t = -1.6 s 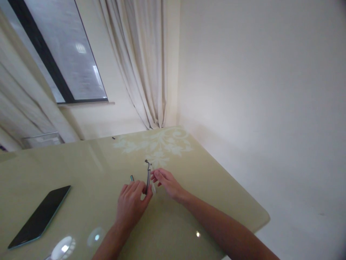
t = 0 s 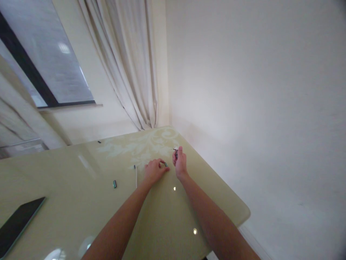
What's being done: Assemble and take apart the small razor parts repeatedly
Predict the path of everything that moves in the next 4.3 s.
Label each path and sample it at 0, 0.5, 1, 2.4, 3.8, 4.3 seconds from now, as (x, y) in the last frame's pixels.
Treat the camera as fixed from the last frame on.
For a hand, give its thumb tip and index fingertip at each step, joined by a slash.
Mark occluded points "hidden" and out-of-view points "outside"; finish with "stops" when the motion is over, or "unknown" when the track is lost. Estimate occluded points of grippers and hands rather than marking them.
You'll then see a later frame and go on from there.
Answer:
black and silver razor handle: (176, 153) (165, 159) (147, 180) (141, 186) stops
razor blade cartridge: (115, 184) (115, 184) (131, 187) stops
left hand: (168, 167)/(164, 163) (113, 188)/(109, 180) (131, 190)/(131, 181) (129, 190)/(132, 179) (132, 190)/(133, 181) (132, 190)/(133, 179)
right hand: (181, 146)/(175, 159) (167, 151)/(163, 165) (132, 188)/(133, 187) (135, 188)/(133, 189) (135, 188)/(134, 193) (134, 187)/(134, 191)

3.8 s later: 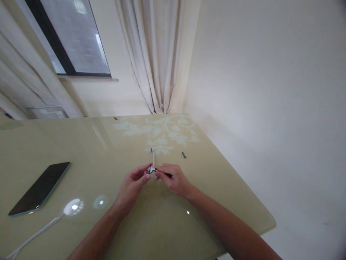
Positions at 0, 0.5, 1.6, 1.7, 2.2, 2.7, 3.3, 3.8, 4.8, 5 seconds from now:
black and silver razor handle: (162, 173) (163, 171) (193, 151) (192, 148) (196, 154) stops
white toothbrush: (154, 162) (154, 162) (152, 163) (151, 162) (197, 138) (183, 148) (163, 163) (165, 165) (162, 166) (158, 170)
razor blade cartridge: (184, 155) (184, 155) (184, 155) (184, 155) (183, 155) (165, 162) (156, 171) (158, 173) (148, 165) (146, 163)
razor blade cartridge: (149, 170) (148, 168) (188, 145) stops
left hand: (151, 174)/(151, 164) (151, 174)/(150, 163) (153, 169)/(149, 177) (152, 167)/(151, 175) (182, 155)/(178, 151) (168, 165)/(163, 159) (157, 176)/(153, 168) (159, 174)/(157, 171) (149, 168)/(148, 159) (148, 168)/(148, 159)
right hand: (155, 173)/(152, 177) (155, 172)/(153, 175) (191, 151)/(193, 151) (189, 147)/(190, 149) (196, 136)/(191, 145) unknown

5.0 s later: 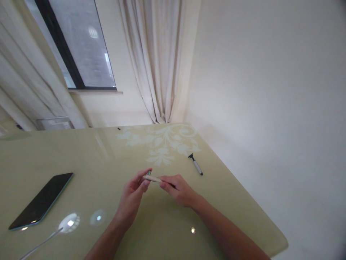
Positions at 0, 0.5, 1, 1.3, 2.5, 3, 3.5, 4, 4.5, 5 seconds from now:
white toothbrush: (160, 181) (164, 176) (160, 183) (162, 179) (162, 179) (163, 179) (161, 183) (159, 185) (165, 175) (163, 185)
right hand: (160, 181)/(153, 181) (160, 181)/(154, 178) (158, 184)/(152, 184) (158, 182)/(154, 183) (158, 181)/(154, 180) (159, 181)/(154, 182) (158, 182)/(152, 188) (157, 185)/(151, 183) (159, 180)/(157, 185) (159, 181)/(156, 187)

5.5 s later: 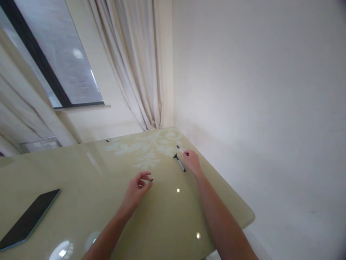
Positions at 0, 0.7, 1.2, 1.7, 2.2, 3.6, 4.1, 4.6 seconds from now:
black and silver razor handle: (180, 163) (180, 163) (178, 160) (153, 171) (131, 179) (146, 180) (140, 189) (139, 191)
white toothbrush: (184, 153) (185, 158) (139, 174) stops
razor blade cartridge: (151, 180) (166, 165) (151, 172) (119, 181) (119, 181) stops
razor blade cartridge: (175, 155) (175, 155) (175, 155) (150, 163) (129, 168) (147, 164) (134, 184) (130, 190)
left hand: (153, 181)/(151, 174) (166, 167)/(163, 162) (150, 176)/(151, 170) (118, 185)/(120, 179) (118, 183)/(120, 177) (145, 192)/(140, 200) (133, 189)/(137, 179) (131, 195)/(135, 183)
right hand: (184, 153)/(182, 155) (185, 156)/(184, 155) (180, 160)/(179, 159) (155, 171)/(153, 168) (139, 170)/(142, 167) (146, 169)/(143, 177) (135, 189)/(134, 199) (139, 183)/(143, 200)

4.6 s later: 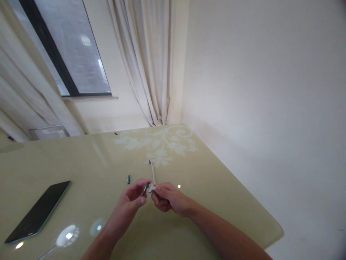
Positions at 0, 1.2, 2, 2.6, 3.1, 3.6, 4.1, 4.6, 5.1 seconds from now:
black and silver razor handle: (157, 194) (194, 159) (175, 171) (166, 185) (164, 183) (165, 186) (164, 187) (164, 186) (163, 189)
razor blade cartridge: (129, 179) (129, 179) (136, 178) (154, 184) (152, 185) (152, 185) (151, 188) stops
razor blade cartridge: (145, 190) (172, 163) stops
left hand: (147, 197)/(148, 183) (173, 169)/(171, 161) (137, 180)/(136, 173) (151, 186)/(153, 183) (152, 189)/(154, 181) (152, 191)/(153, 180) (152, 192)/(153, 184) (154, 193)/(153, 180) (153, 192)/(152, 181)
right hand: (157, 186)/(160, 203) (197, 146)/(192, 162) (165, 169)/(170, 177) (155, 189)/(155, 189) (160, 188)/(156, 183) (158, 187)/(157, 192) (158, 190)/(157, 194) (158, 187)/(160, 194) (157, 191)/(154, 194)

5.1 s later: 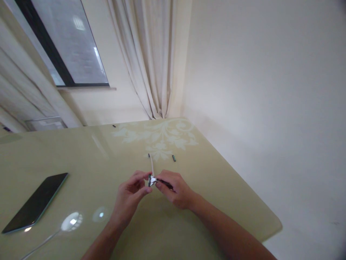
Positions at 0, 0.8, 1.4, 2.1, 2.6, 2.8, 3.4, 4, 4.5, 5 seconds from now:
black and silver razor handle: (163, 183) (162, 184) (164, 181) (187, 154) (188, 157) stops
white toothbrush: (152, 168) (152, 168) (152, 168) (152, 169) (186, 148) (192, 147) (170, 165) (166, 167) (170, 167) (163, 176)
razor blade cartridge: (149, 181) (149, 183) (151, 181) (183, 151) stops
razor blade cartridge: (174, 157) (174, 157) (174, 157) (174, 157) (174, 157) (173, 157) (162, 173) (161, 174) (155, 169) (151, 169)
left hand: (152, 186)/(151, 174) (152, 189)/(151, 176) (152, 186)/(152, 173) (154, 173)/(148, 183) (177, 159)/(176, 167) (174, 160)/(171, 155) (163, 177)/(158, 169) (163, 180)/(161, 169) (158, 173)/(155, 164) (154, 173)/(153, 162)
right hand: (156, 184)/(153, 187) (154, 186)/(151, 190) (156, 184)/(152, 185) (185, 155)/(186, 156) (181, 146)/(180, 155) (189, 143)/(188, 153) (160, 171)/(163, 175) (159, 177)/(164, 178) (166, 160)/(164, 167) (161, 171)/(163, 185)

